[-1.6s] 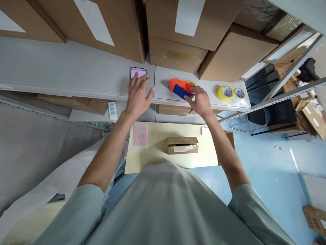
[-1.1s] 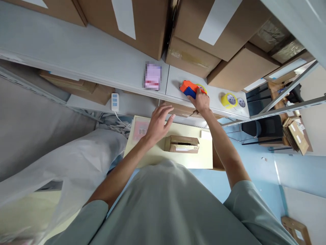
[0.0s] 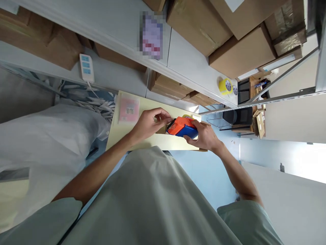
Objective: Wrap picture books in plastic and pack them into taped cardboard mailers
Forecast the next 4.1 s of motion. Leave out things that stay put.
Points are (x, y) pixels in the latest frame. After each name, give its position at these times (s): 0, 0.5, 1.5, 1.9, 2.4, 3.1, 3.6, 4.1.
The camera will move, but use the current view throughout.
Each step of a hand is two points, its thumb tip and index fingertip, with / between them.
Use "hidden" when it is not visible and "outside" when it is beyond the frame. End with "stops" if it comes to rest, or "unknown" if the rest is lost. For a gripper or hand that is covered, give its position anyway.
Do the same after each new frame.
orange and blue tape dispenser: (183, 127) (189, 134) (181, 125) (182, 125) (188, 128) (192, 131) (189, 130) (206, 133)
small cardboard box with white labels: (166, 129) (166, 129) (171, 127) (171, 126) (173, 127) (174, 129) (174, 129) (177, 128)
left hand: (175, 117)/(169, 120) (160, 122)/(157, 125) (163, 126)/(161, 125) (172, 133)/(171, 121) (169, 130)/(170, 125) (167, 131)/(167, 124) (168, 123)/(165, 124) (167, 124)/(166, 123)
right hand: (183, 136)/(186, 123) (187, 137)/(198, 137) (176, 126)/(192, 128) (177, 127)/(193, 128) (184, 128)/(197, 131) (188, 131)/(195, 132) (187, 131)/(189, 130) (203, 133)/(208, 136)

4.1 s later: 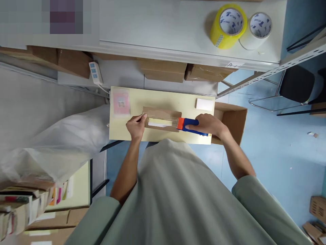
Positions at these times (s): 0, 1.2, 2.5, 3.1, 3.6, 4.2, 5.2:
orange and blue tape dispenser: (191, 126) hidden (152, 13) (151, 17) stops
small cardboard box with white labels: (162, 119) (164, 119) (162, 121) (162, 121) (163, 120) (157, 109) (155, 115)
left hand: (145, 115)/(145, 115) (148, 115)/(148, 117) (117, 49)/(124, 39) (145, 112)/(144, 110) (156, 120)/(151, 124) (141, 123)/(143, 121) unknown

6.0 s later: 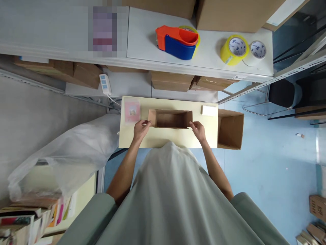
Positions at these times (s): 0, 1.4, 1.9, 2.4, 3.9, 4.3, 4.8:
pink picture book in plastic wrap: (132, 112) (132, 111) (135, 112) (119, 110) (170, 118) (167, 122) (168, 122)
left hand: (152, 121)/(150, 122) (131, 121)/(129, 117) (133, 121)/(132, 119) unknown
right hand: (189, 121)/(191, 125) (130, 118)/(133, 115) (139, 115)/(138, 115) (124, 118)/(126, 116) (180, 117)/(177, 117) (175, 121)/(172, 121) (178, 122)/(173, 121)

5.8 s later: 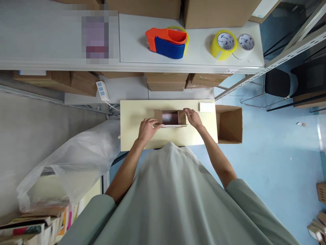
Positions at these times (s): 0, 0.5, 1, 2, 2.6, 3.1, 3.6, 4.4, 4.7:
orange and blue tape dispenser: (167, 42) (167, 42) (167, 42) (167, 42) (167, 42) (162, 54) (159, 119) (149, 135) (155, 136)
small cardboard box with white labels: (170, 118) (169, 119) (171, 122) (171, 126) stops
left hand: (162, 124)/(160, 123) (157, 121)/(154, 113) (158, 123)/(159, 119) (156, 127)/(157, 125) (137, 71)/(145, 69) (126, 98)/(130, 93) (117, 126)/(126, 114) (132, 131)/(139, 131) (131, 129)/(138, 130)
right hand: (185, 109)/(183, 110) (185, 115)/(182, 113) (184, 122)/(183, 118) (183, 125)/(184, 123) (163, 51)/(169, 35) (158, 66)/(170, 52) (159, 132)/(164, 114) (146, 142)/(160, 135) (146, 142)/(166, 138)

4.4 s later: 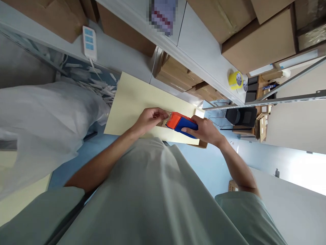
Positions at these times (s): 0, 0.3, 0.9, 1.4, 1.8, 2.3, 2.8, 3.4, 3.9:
orange and blue tape dispenser: (182, 125) (193, 127) (184, 118) (182, 119) (180, 121) (186, 124) (196, 127) (190, 125) (195, 126)
small cardboard box with white labels: (164, 121) (164, 121) (164, 121) (170, 121) (169, 121) (171, 123) (175, 123) (172, 123) (171, 122)
left hand: (171, 116)/(167, 118) (157, 113)/(155, 116) (161, 116)/(158, 118) (163, 118)/(161, 119) (164, 127)/(163, 113) (167, 126)/(169, 120) (166, 126)/(168, 119) (172, 123)/(162, 114) (173, 119)/(162, 118)
right hand: (181, 129)/(190, 127) (187, 130)/(201, 131) (177, 119)/(193, 124) (175, 120)/(191, 124) (174, 122)/(190, 125) (181, 124)/(195, 127) (193, 127)/(201, 129) (189, 125)/(187, 123) (195, 127)/(196, 127)

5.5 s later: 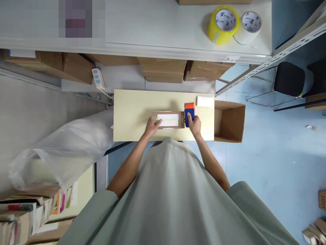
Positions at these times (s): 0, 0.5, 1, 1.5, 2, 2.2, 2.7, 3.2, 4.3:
orange and blue tape dispenser: (190, 114) (182, 124) (175, 133) (169, 142) (179, 144) (183, 143) (187, 142) (182, 139) (184, 126)
small cardboard box with white labels: (169, 120) (155, 117) (146, 116) stops
left hand: (161, 120)/(156, 120) (145, 126)/(142, 123) (136, 130)/(132, 119) (148, 144)/(151, 139) (167, 146)/(167, 146) (172, 146)/(171, 146) (176, 145)/(174, 145) (166, 139)/(165, 139) (152, 125)/(151, 125)

